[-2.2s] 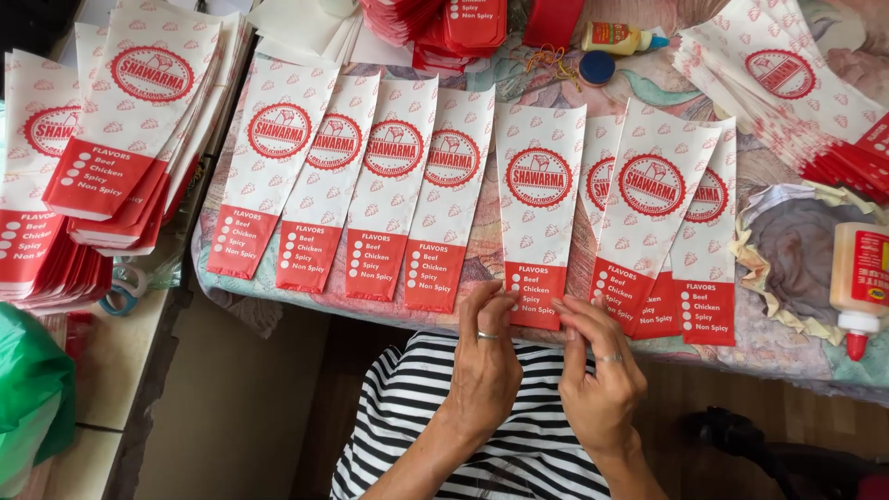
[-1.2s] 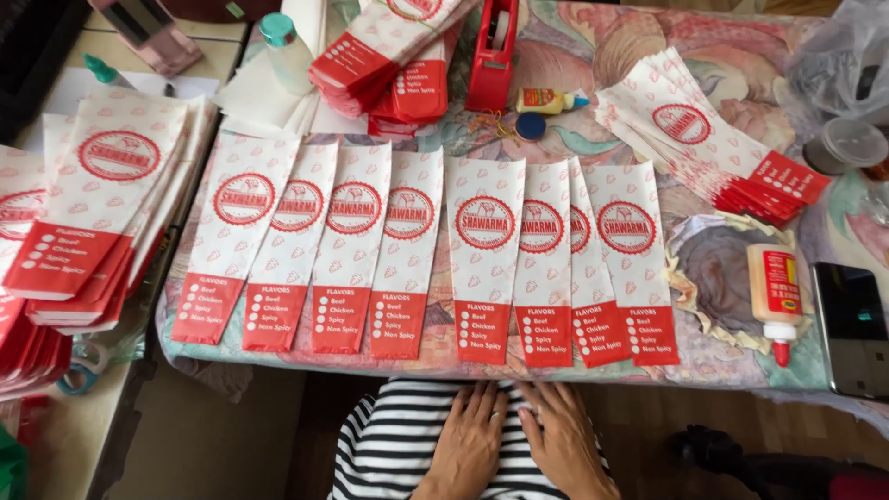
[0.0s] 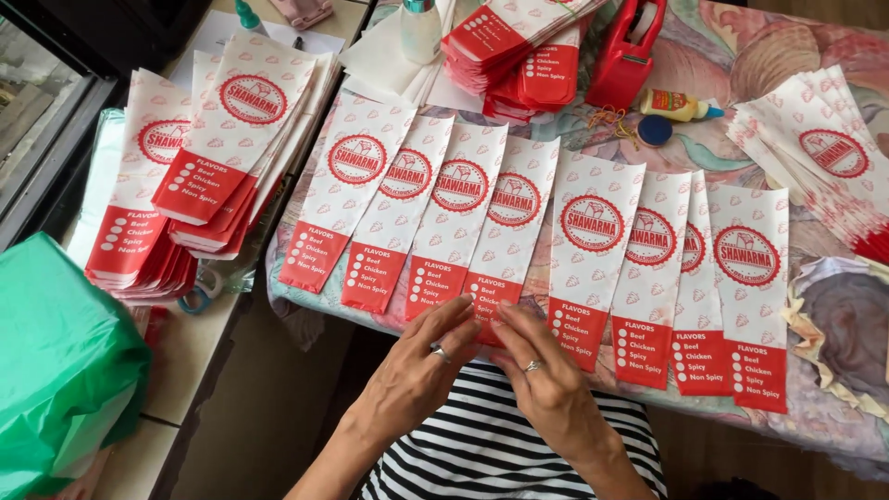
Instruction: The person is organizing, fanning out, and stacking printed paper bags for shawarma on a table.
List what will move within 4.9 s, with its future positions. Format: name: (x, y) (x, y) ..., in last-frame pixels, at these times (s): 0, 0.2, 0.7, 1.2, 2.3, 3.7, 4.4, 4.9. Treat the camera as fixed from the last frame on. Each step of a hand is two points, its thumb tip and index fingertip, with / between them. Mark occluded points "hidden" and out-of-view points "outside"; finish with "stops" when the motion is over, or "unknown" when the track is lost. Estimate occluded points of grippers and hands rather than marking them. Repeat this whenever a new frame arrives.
red and white shawarma bag: (453, 222) (453, 222) (453, 222) (453, 222) (453, 222) (453, 222) (496, 227) (467, 213)
red and white shawarma bag: (507, 236) (511, 237) (524, 243) (521, 242) (523, 243) (539, 244) (558, 251) (607, 257)
left hand: (472, 350)/(479, 324) (466, 345)/(480, 326) (478, 357)/(481, 337) (484, 337)/(478, 330) (480, 329)/(478, 312) (471, 318)/(472, 305) (535, 332)/(501, 276) (525, 345)/(478, 272)
right hand: (492, 357)/(493, 319) (499, 352)/(501, 326) (508, 359)/(514, 348) (513, 349)/(516, 347) (520, 338)/(528, 339) (526, 340)/(532, 316) (611, 354)/(607, 332) (574, 373)/(598, 336)

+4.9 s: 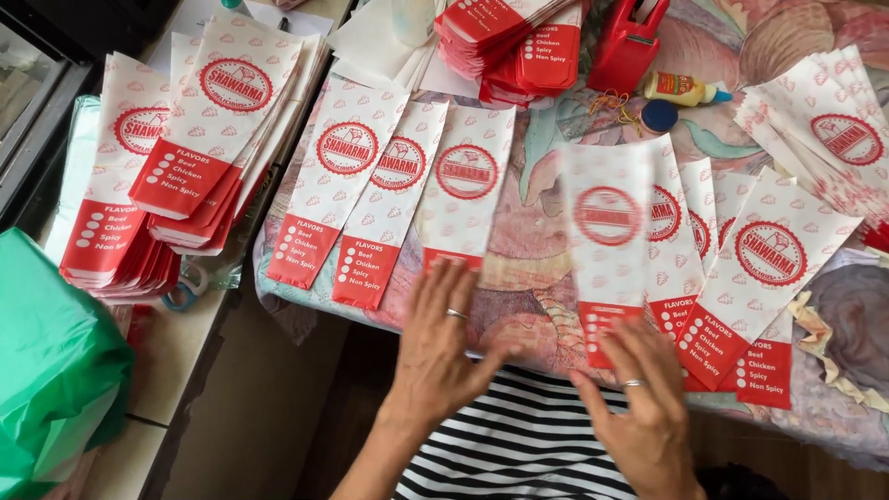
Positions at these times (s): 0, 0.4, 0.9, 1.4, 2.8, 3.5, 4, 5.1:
red and white shawarma bag: (389, 203) (389, 203) (389, 203) (389, 203) (389, 203) (389, 203) (389, 203) (530, 235)
red and white shawarma bag: (463, 206) (547, 236) (543, 238) (540, 239) (540, 240) (540, 240) (543, 241) (622, 256)
red and white shawarma bag: (608, 253) (631, 255) stops
left hand: (522, 346)/(473, 269) (557, 394)/(536, 309) (502, 355)/(511, 322) (496, 351)/(498, 341) (503, 332)/(495, 308) (510, 334)/(490, 301) (488, 330)/(493, 316) (568, 335)/(546, 284)
right hand: (573, 373)/(598, 336) (556, 369)/(575, 335) (526, 358)/(533, 340) (533, 364)/(535, 352) (526, 340)/(542, 335) (540, 345)/(546, 338) (522, 339)/(541, 333) (633, 359)/(634, 340)

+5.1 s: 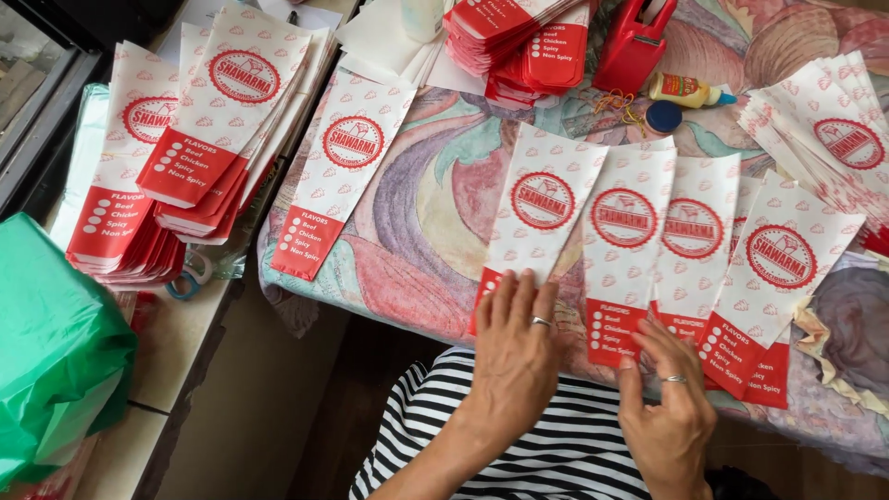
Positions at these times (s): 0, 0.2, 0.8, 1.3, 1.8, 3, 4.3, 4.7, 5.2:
red and white shawarma bag: (532, 231) (553, 228) (550, 237) (542, 236) stops
left hand: (567, 330)/(547, 280) (586, 328)/(564, 286) (473, 345)/(477, 315) (503, 352)/(511, 325) (494, 350)/(501, 339) (506, 329)/(494, 311) (511, 331)/(493, 298) (496, 324)/(489, 298) (391, 244)/(352, 209)
right hand: (632, 356)/(633, 337) (664, 354)/(653, 336) (532, 356)/(547, 332) (528, 358)/(534, 340) (536, 357)/(537, 349) (539, 342)/(543, 349) (540, 340)/(546, 334) (525, 341)/(543, 328) (539, 344)/(541, 319)

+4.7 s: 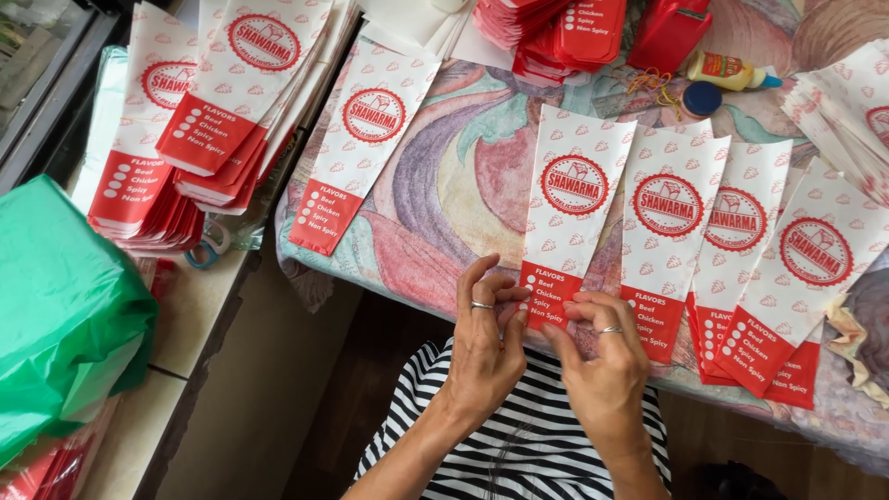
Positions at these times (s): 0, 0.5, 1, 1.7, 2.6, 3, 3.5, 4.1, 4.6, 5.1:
red and white shawarma bag: (361, 147) (361, 148) (582, 226) stops
red and white shawarma bag: (568, 219) (573, 221) (671, 241) stops
left hand: (520, 308)/(514, 281) (414, 222)/(376, 184) (640, 335)/(588, 257) (506, 343)/(542, 291) (536, 341)/(538, 319) (534, 322)/(528, 311) (538, 322)/(536, 305) (531, 316)/(530, 294) (564, 326)/(533, 289) (533, 318)/(534, 294)
right hand: (547, 326)/(568, 314) (563, 330)/(567, 304) (670, 353)/(668, 314) (533, 356)/(566, 310) (570, 351)/(572, 340) (575, 338)/(577, 338) (572, 335)/(579, 343) (556, 328)/(579, 320) (581, 330)/(585, 324) (561, 325)/(585, 317)

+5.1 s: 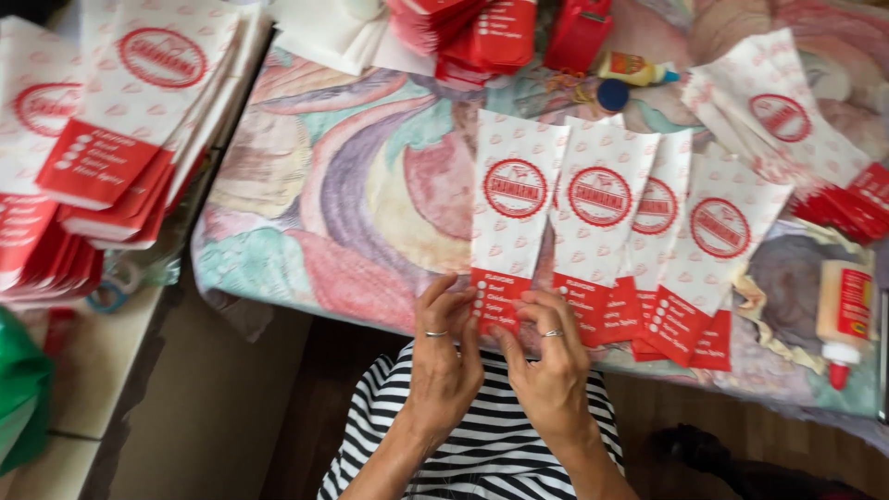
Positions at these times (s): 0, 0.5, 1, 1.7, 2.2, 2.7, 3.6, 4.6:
left hand: (469, 318)/(466, 295) (494, 321)/(465, 292) (471, 318)/(468, 292) (462, 321)/(457, 301) (471, 325)/(466, 305) (728, 316)/(759, 281) (798, 304)/(802, 281) (793, 293)/(791, 285)
right hand: (496, 323)/(518, 312) (520, 323)/(520, 315) (494, 325)/(520, 308) (522, 329)/(518, 318) (635, 344)/(644, 327) (771, 306)/(806, 285) (784, 330)/(788, 339) (794, 336)/(791, 331)

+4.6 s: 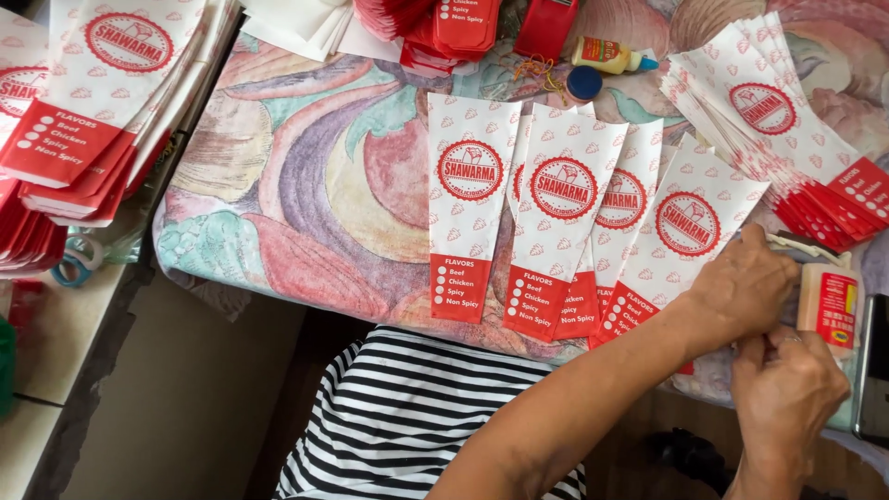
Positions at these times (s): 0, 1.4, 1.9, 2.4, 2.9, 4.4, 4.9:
red and white shawarma bag: (467, 206) (467, 206) (467, 206) (466, 205) (490, 211) hidden hidden
red and white shawarma bag: (672, 251) (672, 251) (672, 251) (656, 256) (646, 247) hidden hidden
stack of shawarma bags: hidden hidden hidden hidden hidden (464, 226) (491, 231)
left hand: (771, 293)/(770, 285) (773, 280)/(779, 281) (754, 260)/(780, 238) (480, 194)/(418, 157) (509, 220)/(459, 177) (446, 213)/(425, 186) (439, 238)/(404, 195)
right hand: (765, 338)/(763, 333) (759, 349)/(751, 343) (747, 372)/(755, 367) (596, 330)/(647, 296) (611, 285)/(667, 262) (514, 349)/(558, 254) (563, 291)/(591, 271)

